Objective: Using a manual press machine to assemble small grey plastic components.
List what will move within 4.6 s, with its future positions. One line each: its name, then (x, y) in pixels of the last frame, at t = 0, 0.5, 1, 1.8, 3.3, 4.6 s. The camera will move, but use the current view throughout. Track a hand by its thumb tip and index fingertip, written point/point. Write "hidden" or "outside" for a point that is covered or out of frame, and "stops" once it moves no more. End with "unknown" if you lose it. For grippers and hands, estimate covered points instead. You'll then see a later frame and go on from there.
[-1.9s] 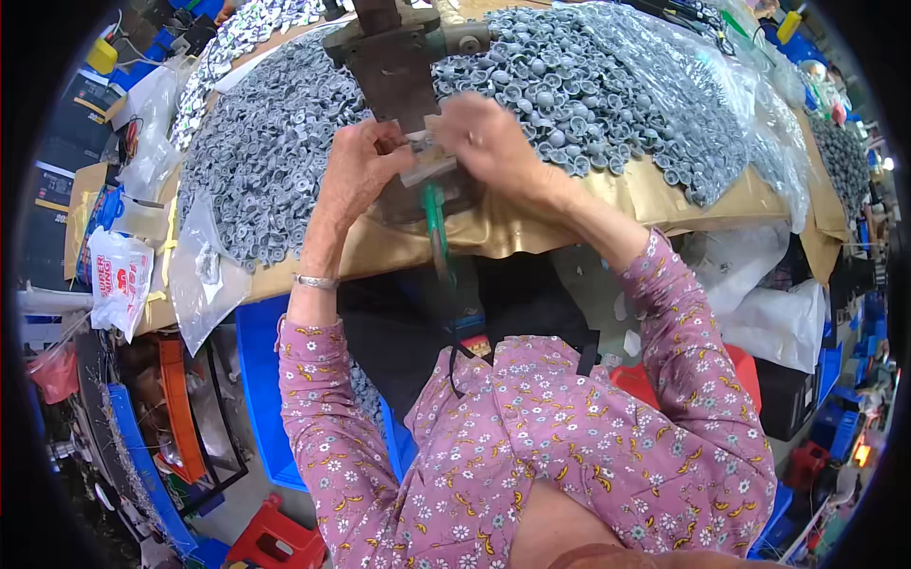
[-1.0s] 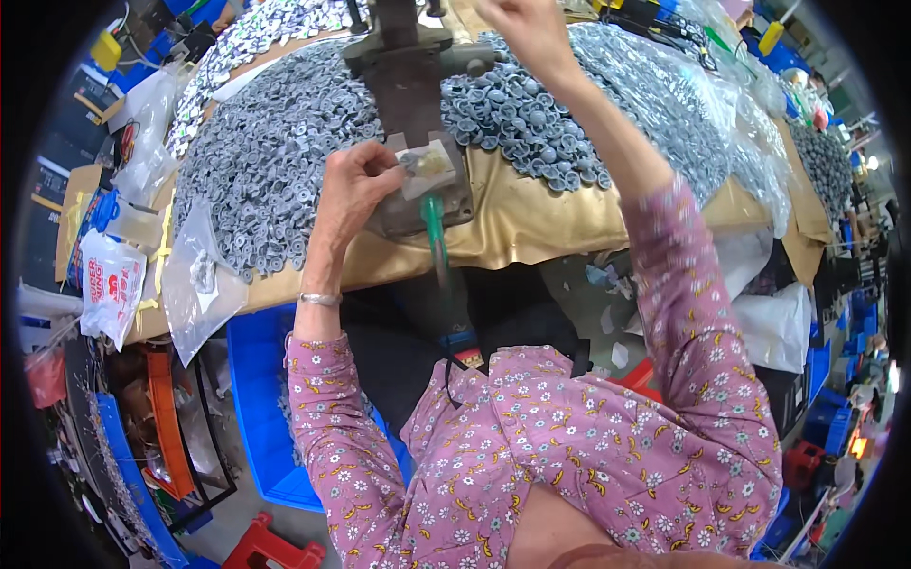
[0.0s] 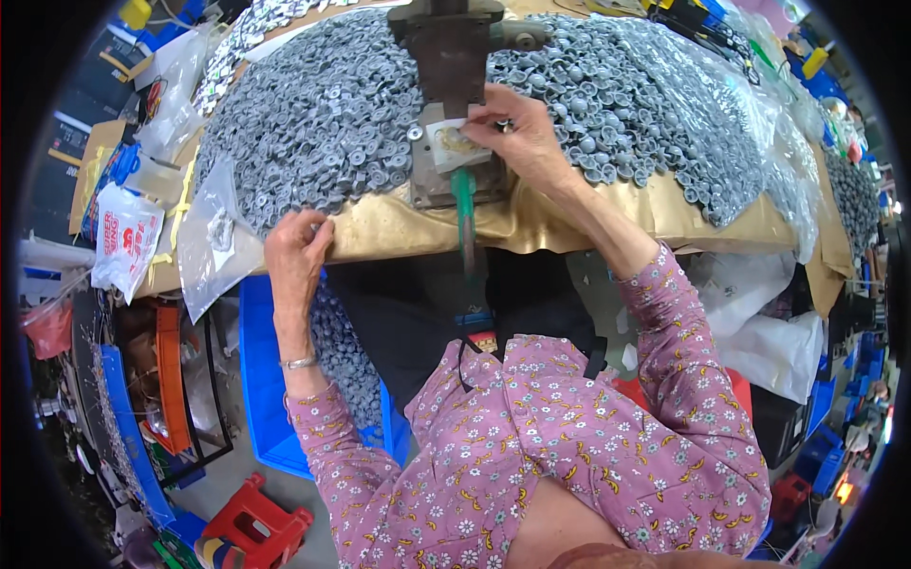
grey plastic cap: (464, 129) (450, 144) (454, 144) (467, 134) hidden hidden
grey plastic disc: (326, 219) (337, 223) (341, 230) (457, 125) (295, 318) hidden
left hand: (329, 225)/(323, 226) (337, 232)/(327, 226) (336, 236)/(329, 235) (448, 139)/(442, 132) (295, 321)/(290, 330) (356, 209)/(344, 212)
right hand: (467, 128)/(468, 92) (450, 143)/(462, 124) (461, 147)/(455, 129) (483, 135)/(477, 123) (569, 136)/(571, 104) (548, 169)/(559, 163)

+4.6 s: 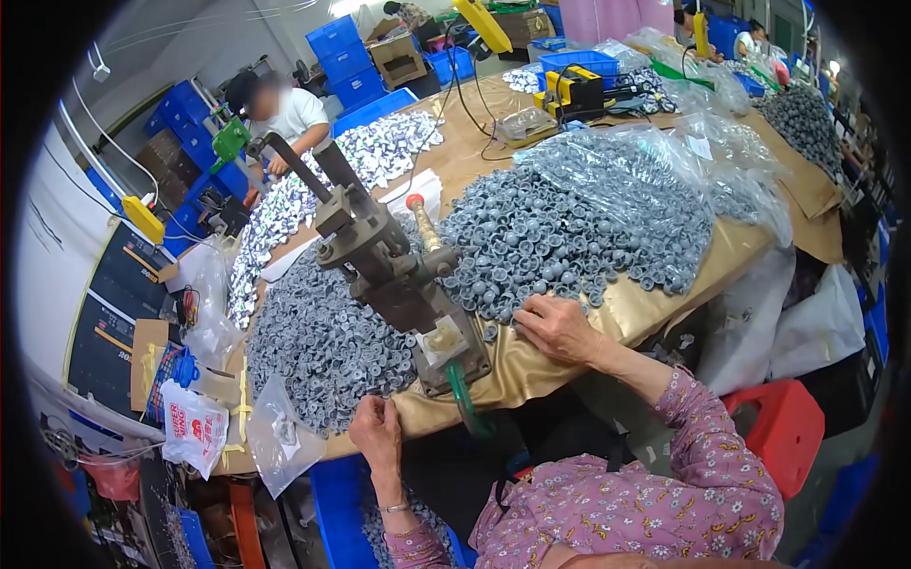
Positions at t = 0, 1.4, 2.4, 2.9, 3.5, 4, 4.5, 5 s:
press lever with red knob: (424, 225) (424, 225) (424, 225) (424, 225) (401, 251) (415, 238) (421, 231) (424, 228)
grey plastic cap: (515, 317) (442, 338) (441, 334) hidden hidden hidden hidden hidden
grey plastic disc: hidden (400, 401) (428, 337) (435, 332) (440, 346) hidden hidden hidden
grey plastic cap: hidden hidden hidden hidden hidden hidden (481, 325) (444, 337)
left hand: (388, 401)/(380, 406) (401, 406)/(395, 402) (420, 349)/(417, 347) (429, 341)/(422, 334) (431, 353)/(428, 343) (358, 435)/(354, 435) (384, 405)/(371, 401) (388, 411)/(381, 408)
right hand: (519, 328)/(525, 321) (446, 336)/(445, 321) (446, 330)/(444, 321) (447, 279)/(446, 278) (371, 244)/(375, 234) (480, 297)/(483, 293) (488, 328)/(484, 320) (443, 339)/(445, 318)

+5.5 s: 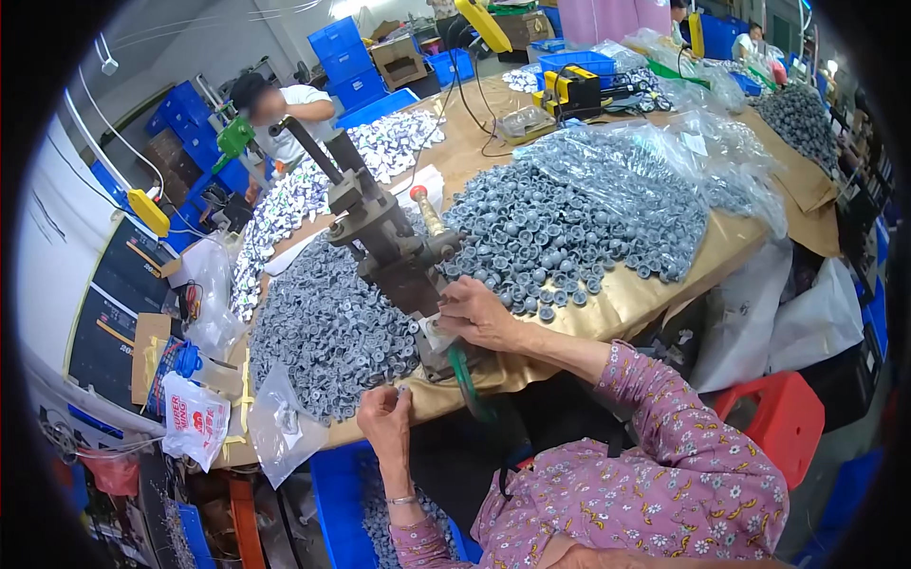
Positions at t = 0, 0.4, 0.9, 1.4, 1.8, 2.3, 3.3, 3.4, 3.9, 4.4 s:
press lever with red knob: (427, 212) (427, 212) (427, 212) (427, 212) (433, 199) (447, 209) hidden hidden hidden hidden
grey plastic disc: (400, 388) (400, 388) (422, 342) (437, 316) (444, 314) (449, 310) hidden hidden hidden hidden
left hand: (406, 394)/(396, 397) (401, 395)/(395, 394) (421, 352)/(415, 351) (432, 325)/(428, 325) (438, 318)/(436, 309) (443, 320)/(440, 320) (387, 383)/(377, 383) (388, 381)/(380, 379) (400, 378)/(394, 382) (411, 381)/(403, 379)
right hand: (444, 329)/(439, 321) (444, 321)/(442, 313) (459, 320)/(452, 310) (459, 329)/(449, 316) (400, 94)/(384, 127) (384, 108)/(396, 112) (555, 289)/(550, 282) (539, 278)/(535, 271) (468, 299)/(466, 294) (468, 299)/(471, 294)

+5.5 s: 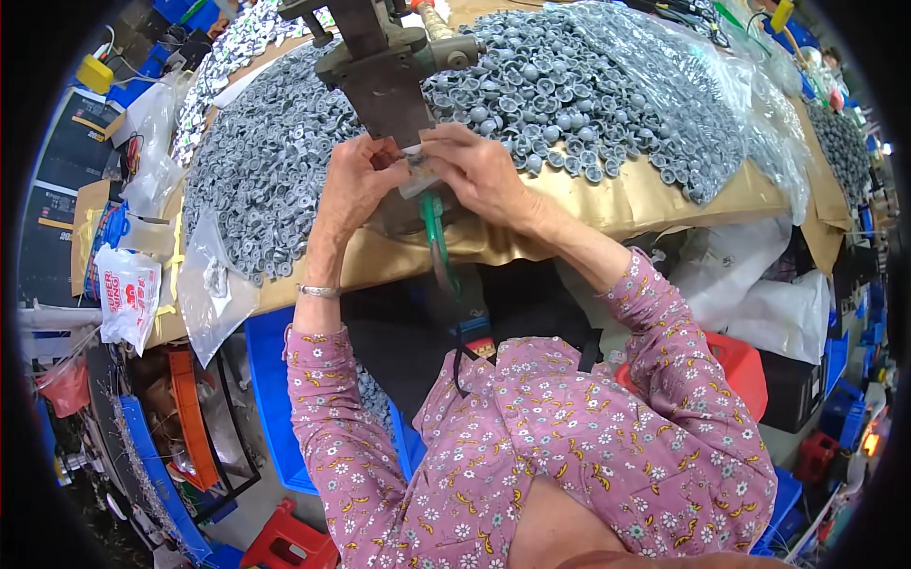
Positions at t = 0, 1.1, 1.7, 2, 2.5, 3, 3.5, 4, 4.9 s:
press lever with red knob: (433, 21) hidden hidden hidden hidden hidden (450, 14) (450, 10) hidden
grey plastic cap: hidden hidden (517, 139) (438, 145) (415, 159) (421, 158) hidden hidden hidden
grey plastic disc: hidden hidden hidden (357, 230) (356, 230) (412, 151) (419, 151) (419, 153) hidden
left hand: (401, 165)/(394, 164) (332, 222)/(328, 219) (348, 229)/(338, 224) (364, 234)/(351, 228) (356, 241)/(348, 238) (404, 166)/(397, 163) (410, 156)/(407, 149) (410, 167)/(406, 161) (368, 217)/(357, 213)
right hand: (436, 157)/(429, 148) (500, 73)/(494, 68) (518, 136)/(518, 129) (445, 144)/(451, 134) (427, 160)/(425, 150) (432, 166)/(427, 155) outside outside (463, 131)/(472, 123)

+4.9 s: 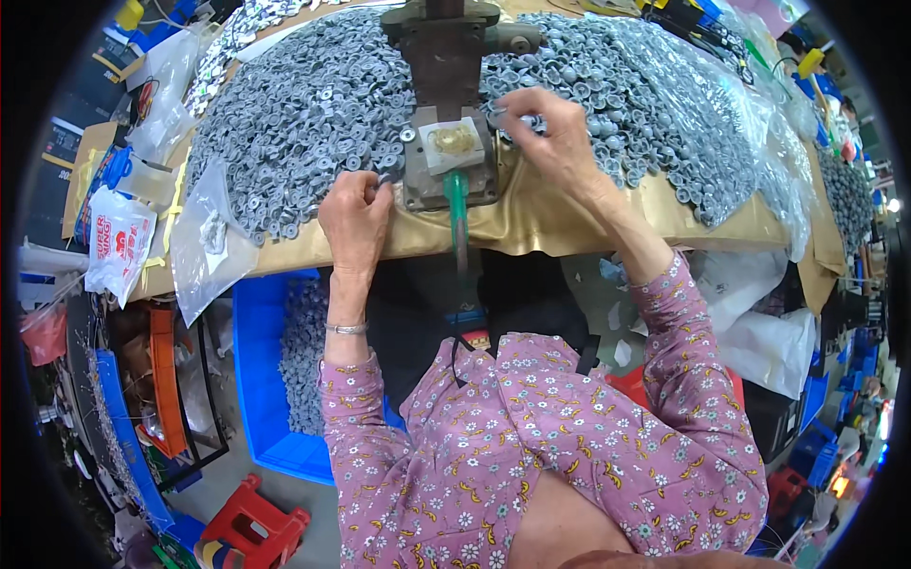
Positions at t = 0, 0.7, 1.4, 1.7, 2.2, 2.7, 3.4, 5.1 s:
press lever with red knob: hidden hidden hidden hidden (508, 1) (531, 1) hidden hidden
grey plastic cap: (497, 110) (448, 138) (449, 136) (456, 136) hidden hidden hidden hidden
grey plastic disc: hidden (370, 205) (415, 150) (445, 129) (451, 130) (466, 124) hidden hidden
grey plastic cap: hidden hidden hidden hidden hidden hidden (549, 154) (455, 132)
left hand: (388, 188)/(376, 183) (381, 211)/(364, 202) (408, 160)/(405, 157) (436, 143)/(430, 140) (440, 136)/(436, 128) (441, 141)/(434, 138) (368, 206)/(355, 194) (435, 139)/(429, 139)
right hand: (501, 118)/(511, 112) (457, 137)/(464, 128) (457, 150)/(467, 134) (462, 165)/(461, 129) outside outside (556, 166)/(566, 157) (455, 129)/(454, 118)

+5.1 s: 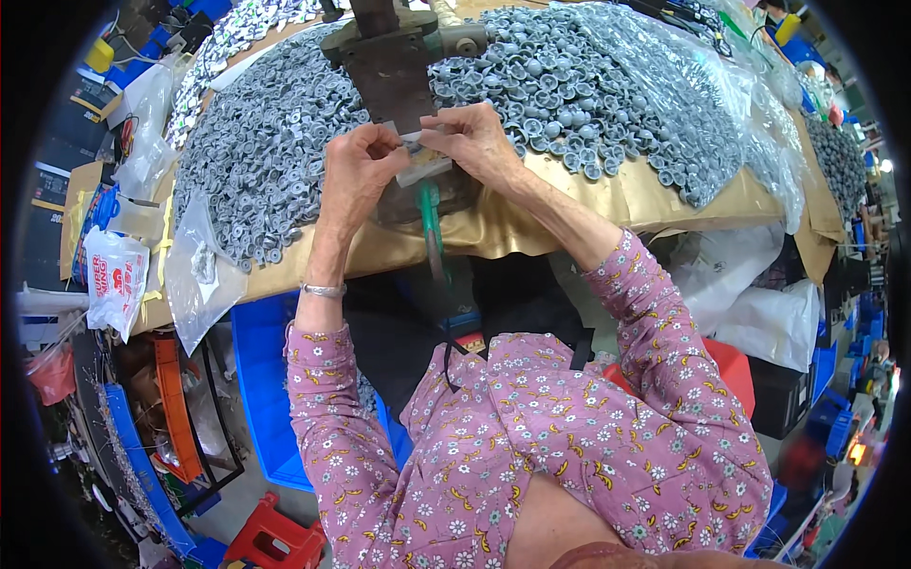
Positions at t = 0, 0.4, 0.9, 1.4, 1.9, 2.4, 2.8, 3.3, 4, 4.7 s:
grey plastic disc: (410, 138) (417, 136) (407, 151) (283, 283) hidden hidden hidden hidden hidden hidden
grey plastic cap: hidden hidden hidden hidden (516, 152) (483, 117) (431, 135) (409, 150) (421, 144) hidden
grey plastic disc: hidden hidden hidden hidden hidden (336, 165) (346, 225) (353, 238) (408, 139) (411, 150)
left hand: (402, 151)/(397, 151) (405, 149)/(399, 143) (401, 157)/(393, 157) (277, 293)/(273, 299) (346, 183)/(331, 164) (334, 168)/(331, 167) (347, 228)/(343, 236) (359, 246)/(344, 253) (401, 154)/(397, 151) (399, 155)/(393, 150)
right hand: (421, 138)/(421, 127) outside unknown

